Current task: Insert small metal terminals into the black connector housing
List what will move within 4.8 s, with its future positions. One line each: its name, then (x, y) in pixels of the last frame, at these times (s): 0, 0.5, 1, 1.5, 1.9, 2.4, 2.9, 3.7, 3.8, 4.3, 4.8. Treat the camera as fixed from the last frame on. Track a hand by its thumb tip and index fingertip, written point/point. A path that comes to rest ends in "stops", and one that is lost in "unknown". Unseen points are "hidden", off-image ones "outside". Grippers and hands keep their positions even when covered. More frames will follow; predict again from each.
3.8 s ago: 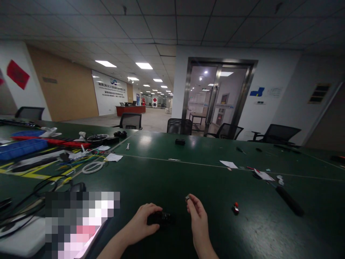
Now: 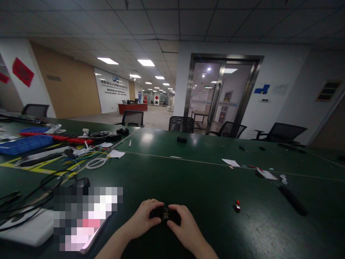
small metal terminal: (166, 215) (166, 214) (167, 214) (166, 214) (167, 215) (167, 216) (167, 214) (177, 200) (179, 199) (184, 196) (192, 195)
right hand: (171, 222)/(169, 207) (171, 221)/(168, 209) (171, 222)/(168, 209) (170, 224)/(168, 211) (170, 224)/(167, 212) (170, 223)/(167, 215) (170, 219)/(167, 212) (178, 204)/(178, 196) (179, 203)/(180, 194) (185, 199)/(185, 193) (193, 197)/(193, 193)

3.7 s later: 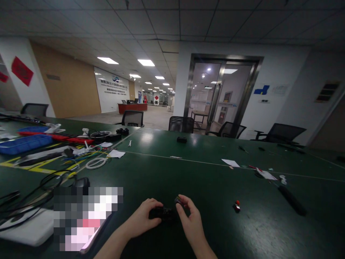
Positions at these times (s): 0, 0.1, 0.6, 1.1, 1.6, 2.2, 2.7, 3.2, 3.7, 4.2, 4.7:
small metal terminal: (177, 200) (179, 199) (184, 196) (191, 195) (192, 195) (186, 195) (167, 213) (166, 216) stops
right hand: (178, 204)/(178, 196) (179, 203)/(180, 194) (185, 199)/(184, 193) (193, 197)/(193, 193) (194, 198)/(195, 192) (188, 198)/(189, 193) (168, 219)/(166, 212) (168, 221)/(163, 216) (169, 222)/(164, 217) (170, 222)/(164, 217) (171, 221)/(165, 215)

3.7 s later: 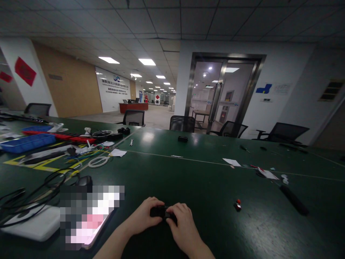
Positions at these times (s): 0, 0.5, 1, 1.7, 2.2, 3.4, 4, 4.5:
right hand: (170, 219)/(165, 214) (171, 220)/(165, 215) (173, 218)/(167, 212) (171, 222)/(164, 215) (169, 220)/(165, 214) (173, 220)/(171, 204) (171, 222)/(170, 207) (169, 222)/(169, 215)

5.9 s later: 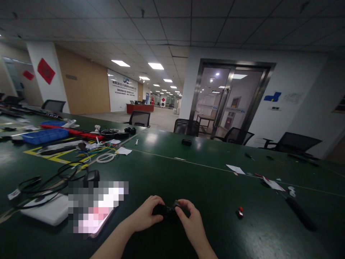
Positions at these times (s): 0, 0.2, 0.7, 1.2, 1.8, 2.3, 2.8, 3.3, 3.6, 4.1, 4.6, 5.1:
small metal terminal: (176, 204) (181, 200) (188, 196) (195, 195) (187, 198) (168, 214) stops
left hand: (161, 220)/(166, 209) (160, 220)/(166, 209) (160, 219)/(166, 208) (160, 219)/(165, 208) (161, 219)/(165, 207) (160, 220)/(165, 206) (161, 219)/(166, 207) (162, 218)/(167, 202) (162, 218)/(167, 207) (163, 218)/(168, 204) (163, 217)/(168, 207) (163, 219)/(168, 208)
right hand: (178, 207)/(176, 203) (182, 204)/(181, 198) (189, 200)/(189, 194) (196, 198)/(199, 193) (188, 201)/(188, 197) (170, 220)/(167, 213) (172, 223)/(168, 213) (174, 222)/(173, 206) (174, 221)/(173, 206) (175, 221)/(173, 207) (174, 221)/(173, 207) (173, 221)/(169, 211)

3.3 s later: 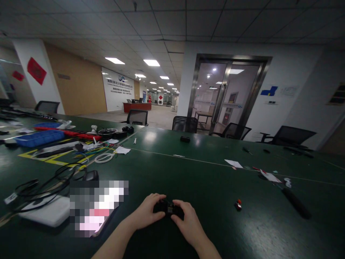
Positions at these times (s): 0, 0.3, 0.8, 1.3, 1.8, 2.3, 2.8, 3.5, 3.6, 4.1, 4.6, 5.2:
small metal terminal: (170, 209) (170, 208) (170, 209) (169, 208) (169, 210) (169, 210) (172, 204) (179, 197) (179, 197) (183, 195) stops
right hand: (174, 217)/(173, 202) (175, 216)/(173, 202) (175, 216)/(173, 203) (174, 216)/(173, 203) (173, 216)/(169, 207) (173, 216)/(169, 209) (175, 209)/(172, 202) (180, 202)/(179, 193) (181, 201)/(180, 193) (184, 198)/(184, 192) (186, 198)/(186, 192) (187, 197)/(187, 191)

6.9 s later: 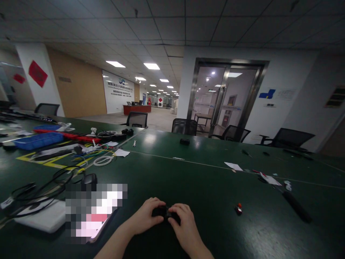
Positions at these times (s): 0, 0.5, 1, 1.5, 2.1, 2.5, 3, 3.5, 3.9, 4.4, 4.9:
small metal terminal: (169, 214) (169, 215) (169, 214) (169, 212) (169, 208) (171, 207) (169, 207) (169, 209) (169, 211) (171, 209) (176, 203)
left hand: (162, 220)/(168, 206) (162, 221)/(168, 207) (162, 221)/(168, 207) (162, 217)/(167, 205) (162, 211)/(167, 202) (166, 213)/(170, 202) (166, 215)/(168, 208) (166, 216)/(168, 208) (166, 218)/(169, 208) (165, 221)/(169, 210) (165, 221)/(169, 212)
right hand: (172, 219)/(167, 212) (173, 221)/(167, 215) (173, 223)/(166, 215) (174, 223)/(173, 203) (174, 216)/(173, 204) (174, 211)/(173, 204) (173, 211)/(171, 203) (171, 214)/(169, 208) (171, 215)/(169, 211) (172, 213)/(170, 209) (176, 207)/(174, 204)

